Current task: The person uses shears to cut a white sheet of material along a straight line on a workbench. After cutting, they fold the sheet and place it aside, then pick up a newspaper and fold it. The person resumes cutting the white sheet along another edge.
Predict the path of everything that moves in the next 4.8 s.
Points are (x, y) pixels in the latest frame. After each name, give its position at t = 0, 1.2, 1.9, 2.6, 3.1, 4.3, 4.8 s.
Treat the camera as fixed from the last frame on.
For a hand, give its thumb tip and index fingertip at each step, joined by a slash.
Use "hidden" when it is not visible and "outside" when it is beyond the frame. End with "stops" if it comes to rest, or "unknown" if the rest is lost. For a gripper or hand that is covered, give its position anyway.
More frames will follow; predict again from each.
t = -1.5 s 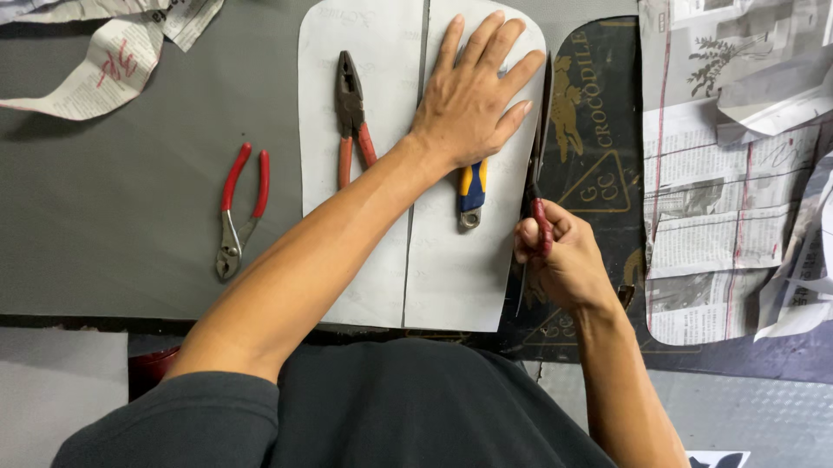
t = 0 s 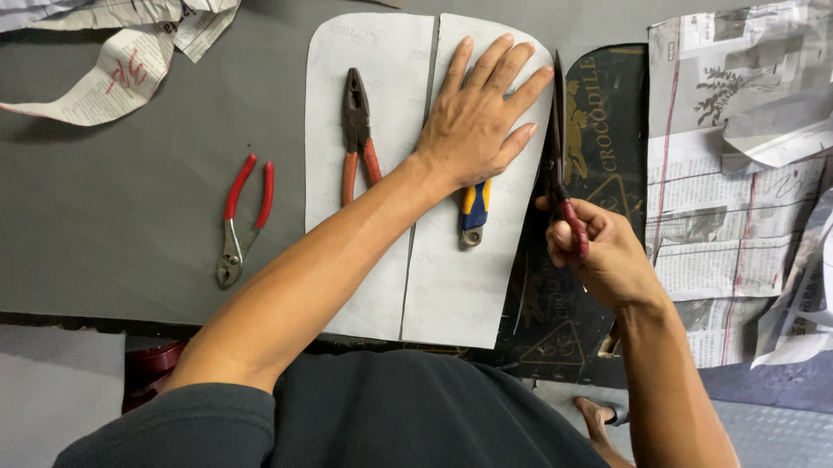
red-handled shears: (561, 186) (602, 173) (725, 115) (714, 74) (699, 75) (668, 69) (649, 66)
right hand: (550, 228)/(540, 208) (607, 210)/(600, 210) (791, 162)/(748, 136) (779, 112)/(737, 85) (765, 114)/(725, 87) (718, 107)/(679, 76) (704, 105)/(662, 81)

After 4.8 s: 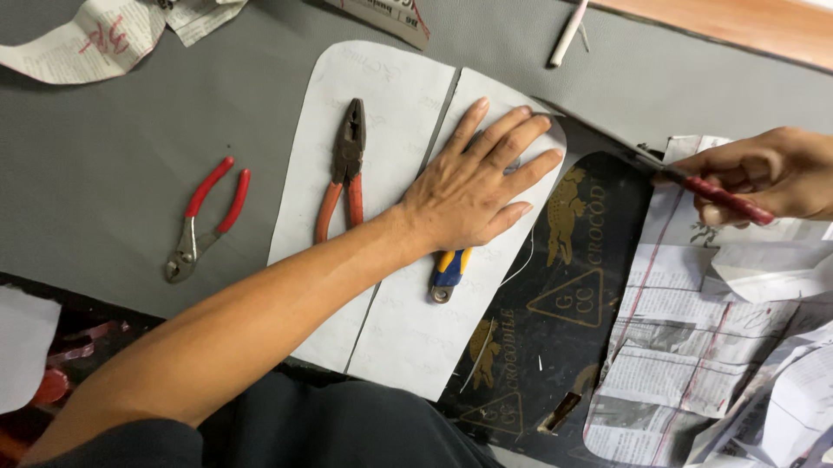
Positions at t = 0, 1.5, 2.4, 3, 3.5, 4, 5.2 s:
red-handled shears: (661, 168) (632, 154) (621, 134) (615, 128) (607, 122) (607, 124) (532, 308)
right hand: (699, 225)/(669, 185) (682, 211)/(636, 171) (667, 179)/(650, 150) (662, 168)/(630, 141) (648, 166)/(630, 139) (646, 178)/(620, 142) (515, 359)/(507, 322)

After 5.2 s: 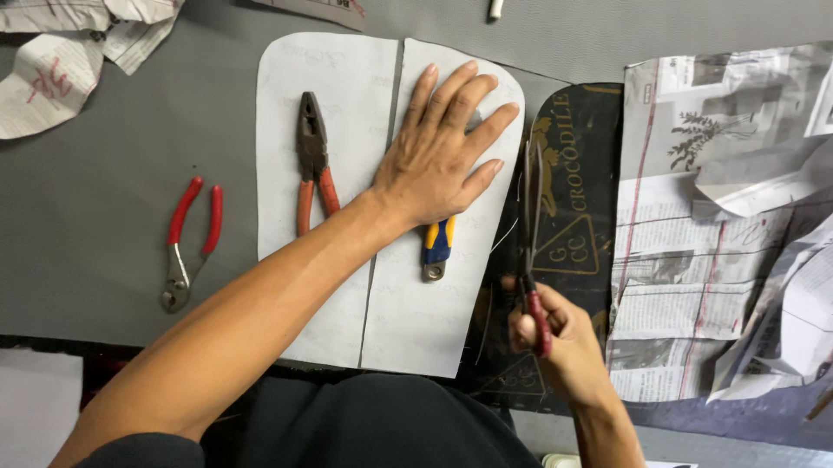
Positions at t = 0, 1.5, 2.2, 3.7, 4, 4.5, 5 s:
red-handled shears: (528, 266) (570, 196) (600, 176) (609, 142) (615, 135) stops
right hand: (518, 320)/(508, 287) (591, 245)/(568, 230) (630, 233)/(604, 207) (659, 186)/(618, 162) (671, 177)/(623, 153) (664, 172)/(631, 149) (656, 180)/(629, 149)

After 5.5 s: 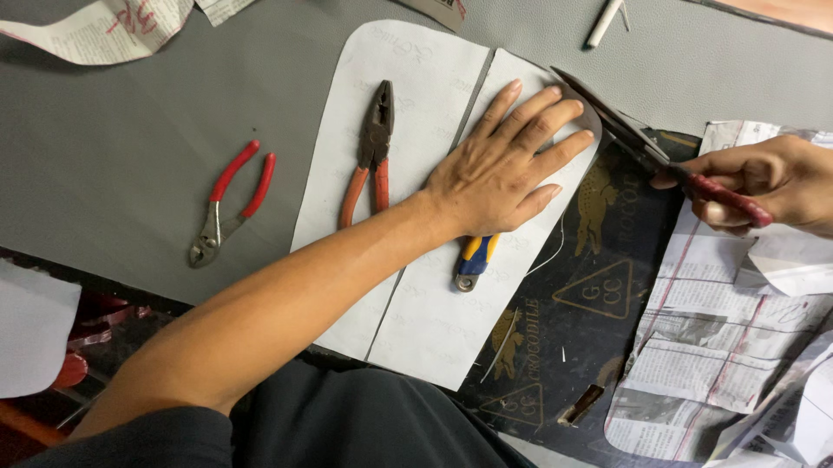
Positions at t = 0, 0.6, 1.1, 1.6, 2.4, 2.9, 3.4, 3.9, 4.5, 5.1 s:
red-handled shears: (666, 164) (674, 270) (619, 375) (612, 390) (573, 434) (543, 431) (453, 398) (436, 392) (430, 370) (435, 362)
triangular gray material scrap: (625, 116) (625, 116) (636, 153) hidden hidden hidden hidden hidden hidden hidden
left hand: (559, 192)/(588, 134) (553, 194)/(581, 134) (586, 200)/(614, 146) (453, 453)/(449, 427) (484, 449)/(523, 417) outside (419, 341)/(435, 341) (430, 328)/(439, 328) (429, 325)/(447, 325) (426, 325)/(449, 323)
right hand: (721, 228)/(674, 181) (722, 339)/(696, 305) outside/(580, 391) outside/(583, 405) outside/(538, 425) outside/(510, 424) (429, 444)/(437, 403) (422, 455)/(418, 399) (404, 407)/(410, 366) (411, 402)/(413, 383)

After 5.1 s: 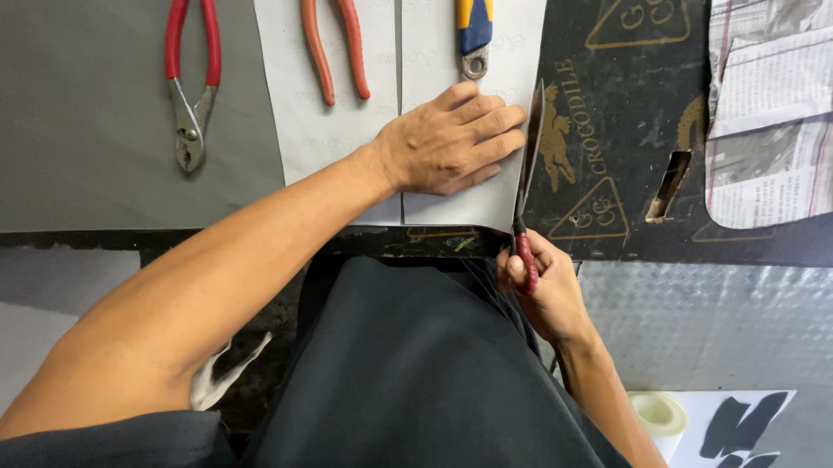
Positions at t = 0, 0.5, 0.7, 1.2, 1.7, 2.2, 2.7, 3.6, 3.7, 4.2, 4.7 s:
red-handled shears: (521, 212) (519, 210) (521, 210) (518, 209) (520, 206) (520, 201) (521, 195) (521, 200) (520, 199) (519, 195) (522, 184)
right hand: (509, 262)/(503, 255) (503, 256)/(501, 255) (508, 257)/(504, 253) (503, 252)/(496, 247) (503, 250)/(499, 247) (504, 244)/(494, 228) (505, 241)/(501, 239) (502, 246)/(495, 236) (504, 248)/(497, 240) (501, 240)/(494, 229) (507, 230)/(498, 213)

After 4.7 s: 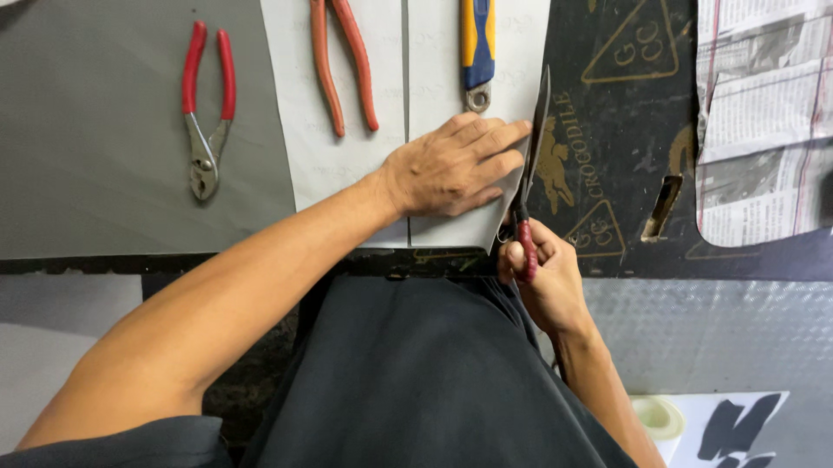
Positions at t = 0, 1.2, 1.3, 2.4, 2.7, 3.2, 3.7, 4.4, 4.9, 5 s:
red-handled shears: (523, 199) (618, 225) (609, 236) (515, 232) (514, 226) (515, 216) (515, 217) (512, 215) (517, 207) (516, 206)
left hand: (497, 192)/(516, 156) (549, 169)/(568, 116) (536, 197)/(561, 151) (476, 172)/(510, 134) (476, 174)/(512, 130) (471, 185)/(508, 129) (480, 158)/(519, 111) stops
right hand: (510, 245)/(500, 226) (610, 294)/(583, 249) (600, 301)/(576, 256) (514, 280)/(489, 247) (502, 273)/(488, 243) (510, 266)/(494, 249) (506, 262)/(495, 249) (496, 256)/(490, 245) (501, 249)/(500, 252) (499, 247)/(498, 250)

